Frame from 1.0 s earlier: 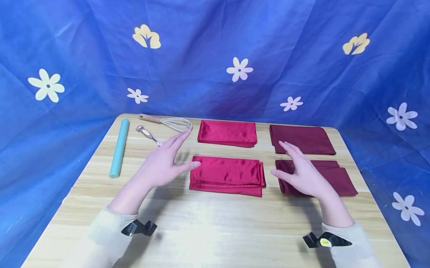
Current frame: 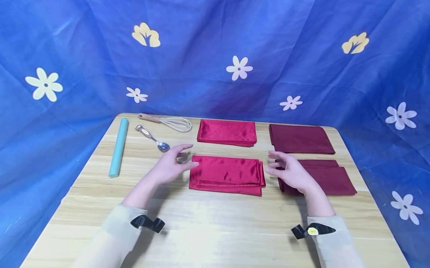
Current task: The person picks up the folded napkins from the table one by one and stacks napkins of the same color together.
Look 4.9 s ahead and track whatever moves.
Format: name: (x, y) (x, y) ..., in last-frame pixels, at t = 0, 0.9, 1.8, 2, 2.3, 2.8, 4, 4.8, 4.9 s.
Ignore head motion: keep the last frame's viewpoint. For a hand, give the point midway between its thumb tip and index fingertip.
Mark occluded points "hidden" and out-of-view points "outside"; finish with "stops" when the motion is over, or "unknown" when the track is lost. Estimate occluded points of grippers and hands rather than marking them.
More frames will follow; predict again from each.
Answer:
left hand: (184, 154) (185, 157) (185, 165) (185, 165) (184, 166) (184, 165) (187, 171) (188, 162) (188, 161)
right hand: (257, 161) (249, 163) (246, 168) (246, 168) (246, 168) (246, 167) (247, 168) (252, 163) (253, 162)

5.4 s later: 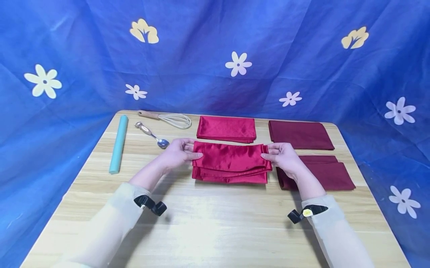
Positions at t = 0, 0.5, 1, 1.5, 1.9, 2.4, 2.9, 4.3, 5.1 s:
shiny red satin napkin: (231, 162) (232, 154) (232, 145) (233, 136) (232, 132) (233, 128) (231, 125) (229, 126) (227, 127)
left hand: (189, 151) (189, 142) (188, 133) (191, 125) (192, 121) (194, 117) (192, 114) (190, 115) (188, 117)
right hand: (254, 151) (254, 143) (254, 133) (253, 127) (252, 124) (251, 119) (250, 118) (246, 119) (244, 121)

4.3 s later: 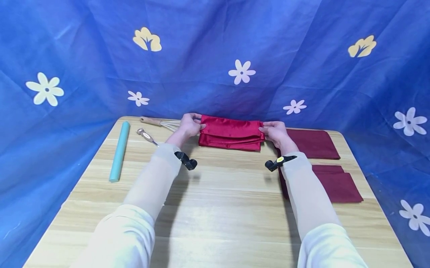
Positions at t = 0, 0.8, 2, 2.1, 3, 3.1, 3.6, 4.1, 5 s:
left hand: (192, 122) (191, 123) (191, 124) (190, 124) (188, 126) (187, 126) (188, 124) (187, 127) (203, 136)
right hand: (249, 126) (248, 128) (249, 130) (249, 130) (252, 131) (253, 132) (258, 129) (264, 130) (285, 136)

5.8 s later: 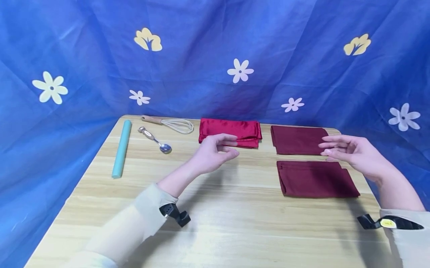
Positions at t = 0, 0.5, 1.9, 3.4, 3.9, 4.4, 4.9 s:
matte maroon napkin: (316, 179) (316, 179) (316, 179) (322, 182) (322, 184) (324, 185) (325, 181)
left hand: (227, 146) (243, 158) (270, 173) (281, 178) (280, 178) (279, 175) (279, 171)
right hand: (314, 147) (325, 158) (336, 170) (332, 176) (340, 179) (343, 179) (346, 176)

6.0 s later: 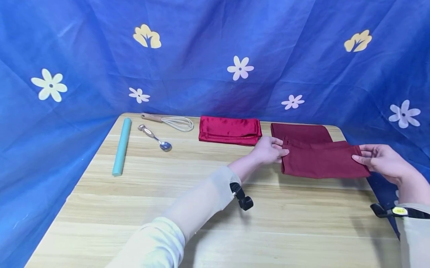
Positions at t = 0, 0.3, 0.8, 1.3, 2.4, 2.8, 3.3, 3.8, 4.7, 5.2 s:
matte maroon napkin: (323, 159) (321, 154) (316, 146) (310, 139) (305, 136) stops
left hand: (276, 148) (275, 143) (272, 136) (268, 131) (267, 130) (267, 129) (266, 133) stops
right hand: (344, 153) (341, 149) (336, 141) (328, 135) (321, 129) (320, 129) (322, 134) (323, 136) (323, 138) (323, 140)

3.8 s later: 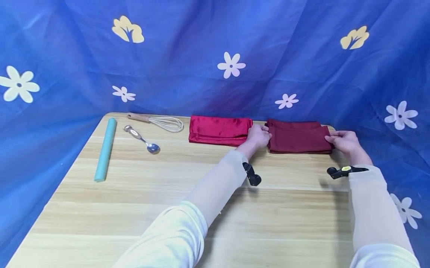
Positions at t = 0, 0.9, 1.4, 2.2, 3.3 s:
left hand: (260, 133) (259, 135) (258, 135) (258, 137) (249, 116)
right hand: (317, 136) (317, 138) (317, 140) (318, 139) (325, 122)

